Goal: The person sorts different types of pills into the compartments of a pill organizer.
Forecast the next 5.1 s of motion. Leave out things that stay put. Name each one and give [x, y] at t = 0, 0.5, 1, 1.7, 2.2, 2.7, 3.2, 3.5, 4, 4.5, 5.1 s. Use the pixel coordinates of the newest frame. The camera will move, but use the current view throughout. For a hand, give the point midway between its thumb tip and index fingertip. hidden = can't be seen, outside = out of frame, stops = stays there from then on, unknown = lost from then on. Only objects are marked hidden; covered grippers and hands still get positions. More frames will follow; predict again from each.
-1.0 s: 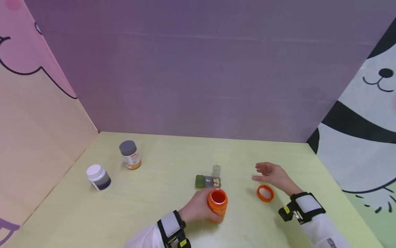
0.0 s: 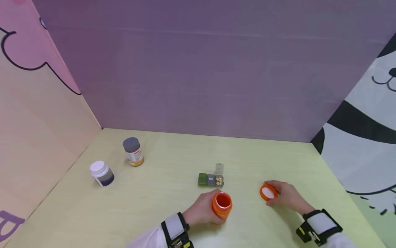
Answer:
orange bottle cap: [269, 192] [263, 184] [252, 175] [238, 185] [231, 191] [225, 197] [223, 199] stops
right hand: [265, 193] [262, 184] [251, 175] [235, 185] [227, 191] [220, 196] [219, 200] [216, 200] [213, 203] [229, 201] [226, 194]

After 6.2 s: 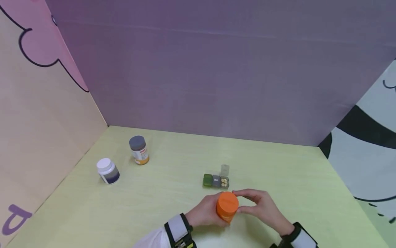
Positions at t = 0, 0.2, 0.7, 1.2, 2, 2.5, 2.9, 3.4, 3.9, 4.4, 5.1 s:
orange pill bottle: [226, 212] [226, 211] [226, 211] [226, 211] [227, 211] [225, 213] [226, 212] [226, 213] [226, 212] [247, 175] [273, 159]
orange bottle cap: [228, 203] [228, 202] [228, 203] [228, 203] [228, 203] [227, 203] [228, 202] [227, 203] [226, 202] [251, 164] [280, 149]
left hand: [232, 211] [232, 210] [232, 210] [233, 209] [233, 212] [223, 211] [224, 173] [218, 179] [218, 183] stops
right hand: [234, 201] [227, 201] [219, 202] [228, 201] [227, 202] [226, 202] [226, 202] [226, 202] [225, 202] [249, 166] [280, 150]

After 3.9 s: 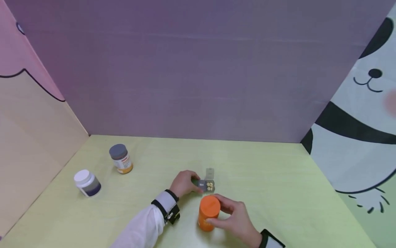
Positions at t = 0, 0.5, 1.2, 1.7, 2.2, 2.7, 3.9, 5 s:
orange pill bottle: [209, 217] [227, 178] [257, 159] [264, 166] stops
orange bottle cap: [210, 206] [232, 166] [263, 148] [269, 155] stops
right hand: [209, 206] [231, 167] [263, 149] [269, 154] [272, 143] [229, 156] [209, 186] [209, 189]

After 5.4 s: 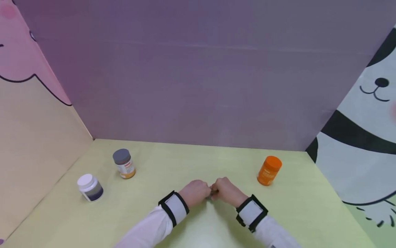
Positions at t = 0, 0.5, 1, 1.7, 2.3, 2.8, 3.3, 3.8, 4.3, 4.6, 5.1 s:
left hand: [205, 196] [204, 196] [204, 196] [204, 196] [205, 195] [205, 196] [205, 197] [205, 198] [207, 182] [206, 179] [206, 177]

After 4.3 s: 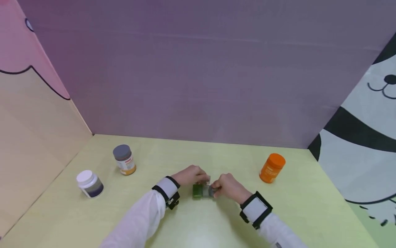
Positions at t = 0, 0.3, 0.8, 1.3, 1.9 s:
left hand: [209, 180] [208, 176] [208, 175] [196, 157] [158, 134]

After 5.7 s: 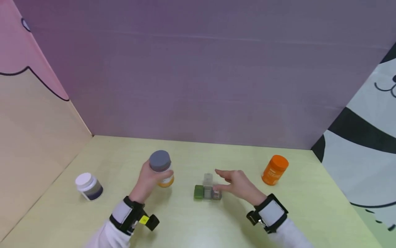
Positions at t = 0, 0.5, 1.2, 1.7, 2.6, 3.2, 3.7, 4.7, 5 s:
pill bottle with gray cap: [162, 169] [194, 189] [217, 218] [215, 231] [214, 237] [215, 238] [215, 238] stops
left hand: [169, 163] [204, 186] [227, 217] [225, 226] unknown
right hand: [214, 180] [211, 176] [206, 210] [202, 223] [202, 231] [216, 233] [223, 233] [213, 230] [222, 228]

